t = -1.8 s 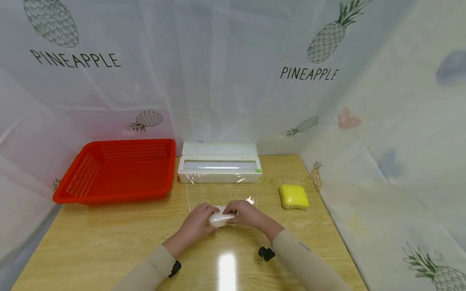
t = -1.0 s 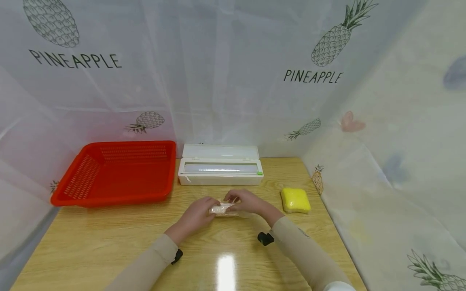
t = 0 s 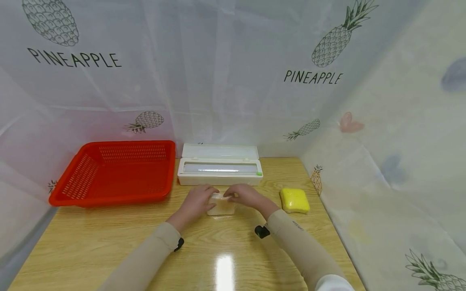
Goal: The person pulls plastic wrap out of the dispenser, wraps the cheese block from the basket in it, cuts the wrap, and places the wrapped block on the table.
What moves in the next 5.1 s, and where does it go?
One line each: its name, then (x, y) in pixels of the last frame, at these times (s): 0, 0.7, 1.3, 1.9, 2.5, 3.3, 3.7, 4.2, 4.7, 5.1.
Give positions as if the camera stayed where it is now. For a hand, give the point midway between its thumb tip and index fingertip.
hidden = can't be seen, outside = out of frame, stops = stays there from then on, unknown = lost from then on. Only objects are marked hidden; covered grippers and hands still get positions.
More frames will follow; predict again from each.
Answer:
left hand: (218, 202) (218, 205) (209, 202) (197, 211) (198, 215) (188, 208) (189, 208) (187, 205) (194, 195) (193, 198)
right hand: (226, 202) (226, 194) (234, 193) (257, 204) (255, 209) (258, 208) (255, 208) (256, 205) (254, 198) (253, 198)

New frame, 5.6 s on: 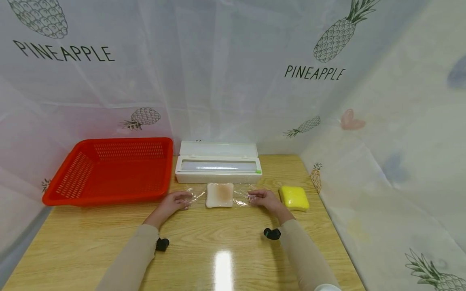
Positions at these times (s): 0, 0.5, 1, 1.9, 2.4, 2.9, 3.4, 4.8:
green slide cutter: (258, 171) (258, 171) (258, 171) (258, 171) (260, 171) (258, 170) (254, 170) (198, 169)
left hand: (189, 202) (186, 203) (196, 196) (258, 175) (262, 173) (258, 174) (253, 174) (195, 173)
right hand: (252, 199) (254, 200) (261, 179) (258, 176) (259, 174) stops

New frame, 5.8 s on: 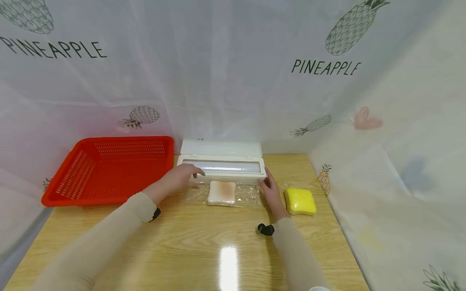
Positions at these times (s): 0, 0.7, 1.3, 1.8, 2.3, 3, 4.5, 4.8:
white toast-shaped block: (221, 192) (222, 194) (222, 193) (221, 200) (219, 211) (220, 221) stops
clear plastic wrap sheet: (222, 193) (222, 193) (221, 193) (222, 198) (222, 216) (221, 222) stops
left hand: (201, 184) (213, 203) (217, 204) (217, 202) (211, 211) (212, 216) (207, 261) (209, 270)
right hand: (265, 175) (239, 195) (228, 205) (225, 212) (242, 213) (231, 221) (233, 262) (232, 270)

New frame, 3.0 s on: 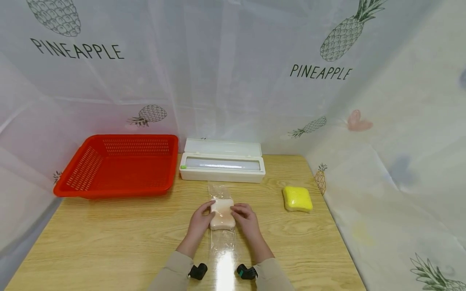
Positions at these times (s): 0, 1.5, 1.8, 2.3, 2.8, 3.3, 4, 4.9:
clear plastic wrap sheet: (222, 218) (221, 221) (221, 221) (221, 220) (221, 215) (221, 209) stops
left hand: (215, 210) (210, 250) (212, 259) (212, 258) (212, 236) (214, 219) (219, 216) (218, 221)
right hand: (233, 213) (234, 252) (233, 259) (236, 258) (236, 235) (233, 218) (224, 213) (229, 220)

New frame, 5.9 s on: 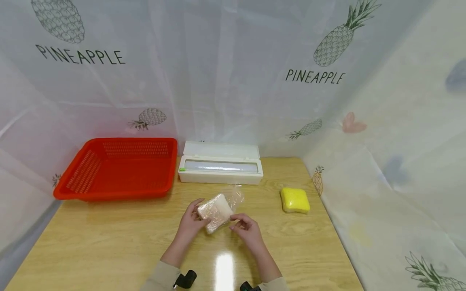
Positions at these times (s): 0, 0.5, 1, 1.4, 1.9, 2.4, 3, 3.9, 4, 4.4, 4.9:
white toast-shaped block: (216, 213) (216, 219) (217, 220) (223, 206) (225, 204) stops
clear plastic wrap sheet: (219, 210) (218, 221) (220, 225) (223, 217) (226, 214) (226, 212) (225, 216) (226, 216) (225, 217) (225, 210) (226, 203)
left hand: (208, 212) (210, 207) (213, 205) (210, 217) (213, 233) (219, 233) (219, 242) (217, 246) (217, 245) (218, 227) (220, 209)
right hand: (230, 225) (227, 212) (222, 216) (229, 206) (232, 201) (234, 199) (236, 207) (236, 243) (236, 242) (238, 226) (237, 208)

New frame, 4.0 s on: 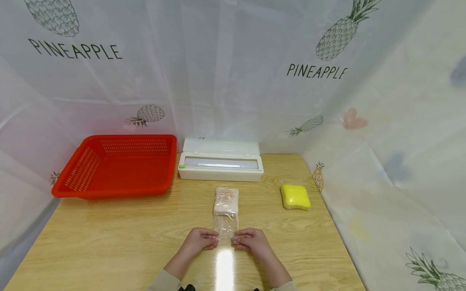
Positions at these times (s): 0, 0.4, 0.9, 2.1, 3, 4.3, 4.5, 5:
white toast-shaped block: (226, 201) (226, 201) (226, 200) (226, 201) (225, 198) (220, 213) stops
clear plastic wrap sheet: (226, 214) (226, 208) (226, 201) (226, 201) (225, 198) (220, 213) stops
left hand: (217, 242) (218, 225) (220, 207) (224, 212) (220, 200) (214, 209) (214, 208) (216, 213)
right hand: (236, 240) (238, 224) (237, 206) (228, 210) (233, 198) (225, 210) stops

